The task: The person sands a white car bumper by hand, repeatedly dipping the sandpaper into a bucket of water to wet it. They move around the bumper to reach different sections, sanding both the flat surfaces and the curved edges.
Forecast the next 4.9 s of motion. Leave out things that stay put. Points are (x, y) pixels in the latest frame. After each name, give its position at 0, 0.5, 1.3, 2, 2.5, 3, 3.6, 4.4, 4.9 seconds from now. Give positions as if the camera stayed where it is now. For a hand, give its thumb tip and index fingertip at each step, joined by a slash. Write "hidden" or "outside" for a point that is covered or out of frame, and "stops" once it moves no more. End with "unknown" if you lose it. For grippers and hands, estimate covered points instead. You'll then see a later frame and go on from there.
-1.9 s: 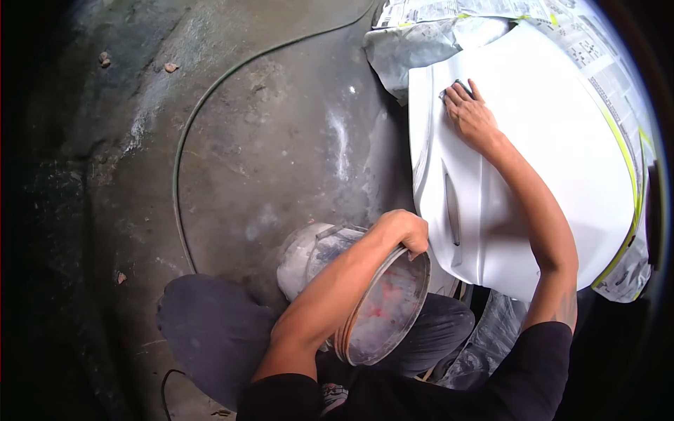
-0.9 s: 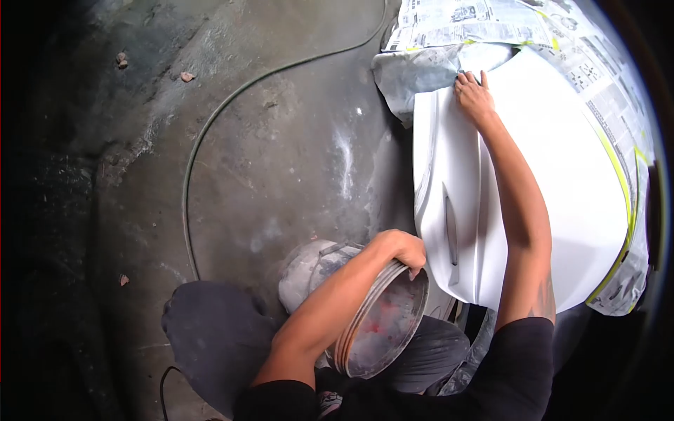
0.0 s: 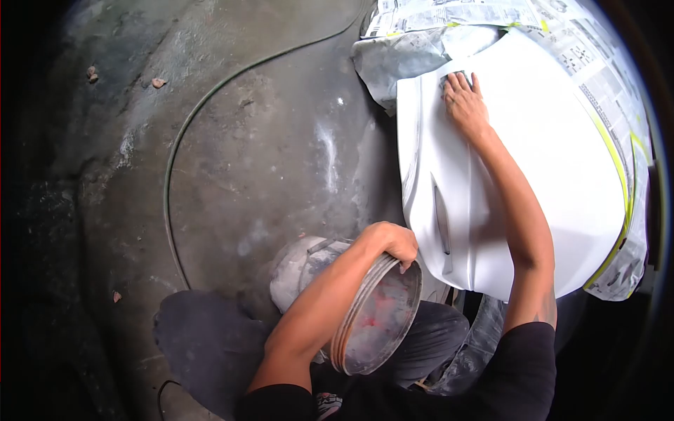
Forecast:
paint-stained bucket: (356, 305) (357, 305) (356, 309) (353, 310) (352, 307) (353, 307) (351, 307) (350, 307) (339, 296)
folded sandpaper pad: (455, 80) (451, 71) (442, 125) (432, 115) (397, 118) (403, 173) (417, 177) (420, 124) (435, 113)
left hand: (401, 266)/(406, 257) (399, 266)/(404, 257) (399, 268)/(405, 262) (399, 269)/(405, 260) (400, 269)/(404, 261) (402, 267)/(402, 261) (408, 270)/(399, 256) (400, 185)/(396, 175) (416, 277)/(412, 256)
right hand: (446, 88)/(448, 76) (444, 82)/(446, 73) (445, 138)/(439, 122) (425, 139)/(422, 122) (390, 140)/(402, 142) (405, 185)/(403, 179) (430, 185)/(417, 177) (436, 129)/(419, 124) (429, 124)/(422, 121)

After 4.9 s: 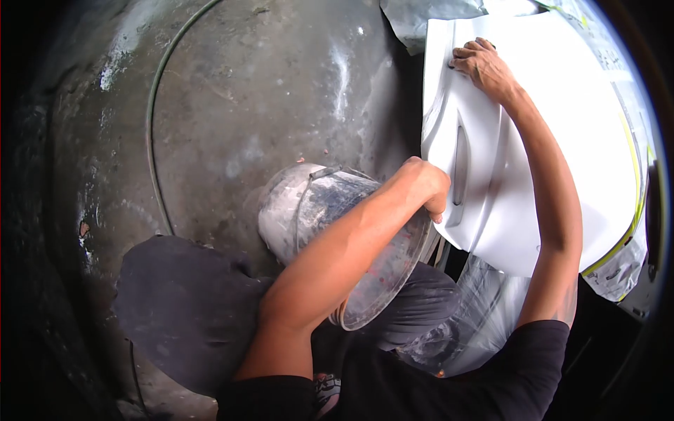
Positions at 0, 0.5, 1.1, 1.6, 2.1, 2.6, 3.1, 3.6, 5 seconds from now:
paint-stained bucket: (342, 232) (342, 231) (345, 231) (345, 228) (345, 227) (344, 227) (351, 240) (353, 240) (370, 255)
folded sandpaper pad: (470, 55) (473, 54) (482, 31) (479, 23) (484, 37) (484, 29) (465, 80) (450, 118) (449, 234)
left hand: (433, 219)/(428, 196) (418, 205)/(417, 198) (416, 194)/(415, 196) (417, 195)/(419, 197) (417, 194)/(419, 196) (415, 194)/(419, 196) (417, 204)/(416, 197) (374, 137)/(369, 144) (410, 203)/(415, 186)
right hand: (463, 64)/(455, 59) (464, 68)/(451, 68) (458, 43)/(454, 44) (451, 38)/(453, 37) (451, 44)/(455, 43) (451, 35)/(451, 34) (451, 116)/(441, 111) (435, 150)/(430, 143) (450, 245)/(458, 227)

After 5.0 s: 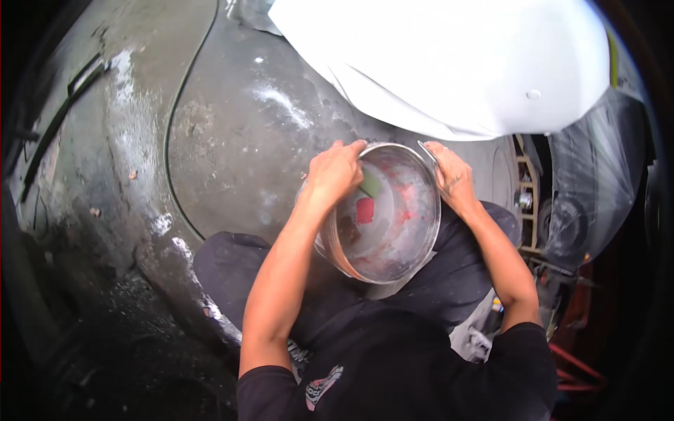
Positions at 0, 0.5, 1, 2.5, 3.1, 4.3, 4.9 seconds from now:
paint-stained bucket: (379, 214) (361, 216) (342, 215) (319, 210) stops
folded sandpaper pad: (428, 153) (428, 144) (415, 142) (470, 223) hidden (492, 170) (518, 137)
left hand: (359, 164)/(359, 145) (319, 188)/(322, 156) (320, 185)/(320, 158) (480, 233)/(466, 219) (358, 208)/(356, 209) (525, 161)/(535, 161) (548, 118)/(553, 118)
right hand: (440, 159)/(429, 141) (438, 143)/(438, 139) (424, 137)/(420, 128) (473, 217)/(469, 205) (387, 211)/(380, 192) (495, 171)/(490, 162) (520, 136)/(513, 134)

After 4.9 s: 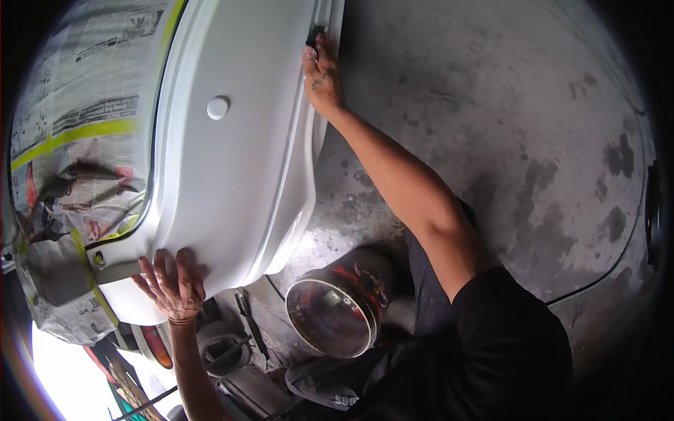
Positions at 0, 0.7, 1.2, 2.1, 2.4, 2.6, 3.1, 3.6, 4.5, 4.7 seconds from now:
folded sandpaper pad: (315, 40) (302, 104) (312, 40) (317, 54) (307, 108) (303, 122) (286, 166) (303, 96) (331, 120) (326, 139)
right hand: (301, 59)/(318, 42) (292, 115)/(311, 83) (300, 63)/(316, 41) (305, 77)/(323, 53) (295, 136)/(309, 100) (291, 136)/(308, 102) (275, 172)/(295, 135) (288, 129)/(309, 94) (341, 99)/(323, 105) (326, 142)/(319, 130)

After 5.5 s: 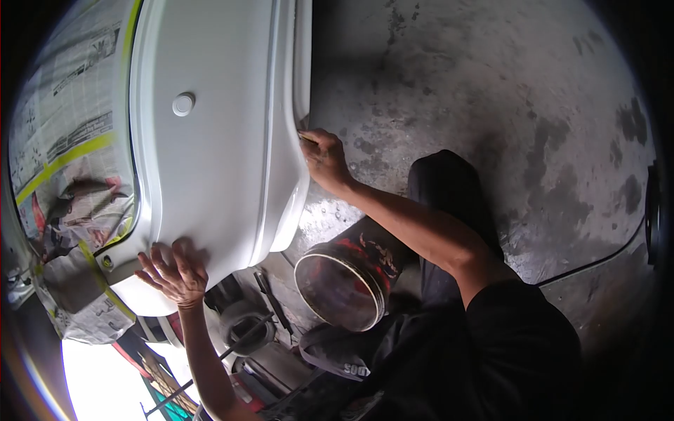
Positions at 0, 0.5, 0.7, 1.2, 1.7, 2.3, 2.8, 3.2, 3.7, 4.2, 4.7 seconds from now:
folded sandpaper pad: (305, 138) (304, 124) (315, 168) (300, 126) (315, 172) (312, 167) (308, 167) (312, 175) (314, 165) (298, 119) (298, 86)
right hand: (302, 131)/(296, 130) (303, 131)/(295, 123) (312, 157)/(307, 148) (307, 141)/(300, 129) (316, 170)/(307, 158) (317, 173)/(308, 164) (316, 175)/(304, 166) (319, 182)/(307, 171) (312, 160)/(307, 147) (302, 119)/(296, 106) (292, 66)/(294, 73)

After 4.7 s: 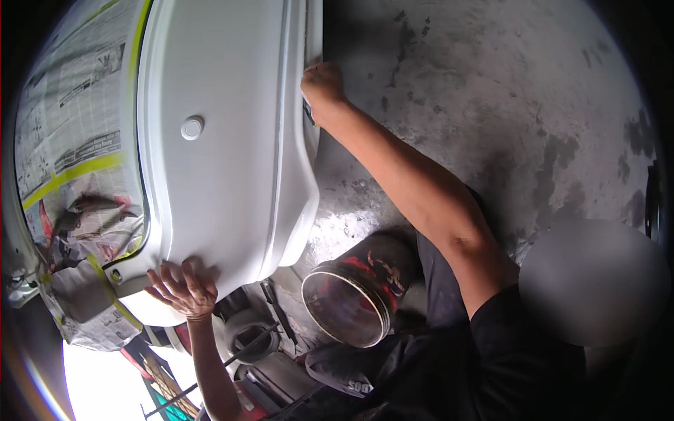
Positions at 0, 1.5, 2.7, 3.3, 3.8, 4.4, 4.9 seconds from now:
folded sandpaper pad: (309, 106) (315, 89) (314, 51) (316, 95) (314, 62) (314, 84) (315, 32)
right hand: (303, 86)/(305, 94) (314, 63)/(316, 66) (309, 27)/(314, 28) (309, 59)/(315, 59) (310, 40)/(316, 42) (308, 54)/(315, 53) (307, 10)/(316, 5)

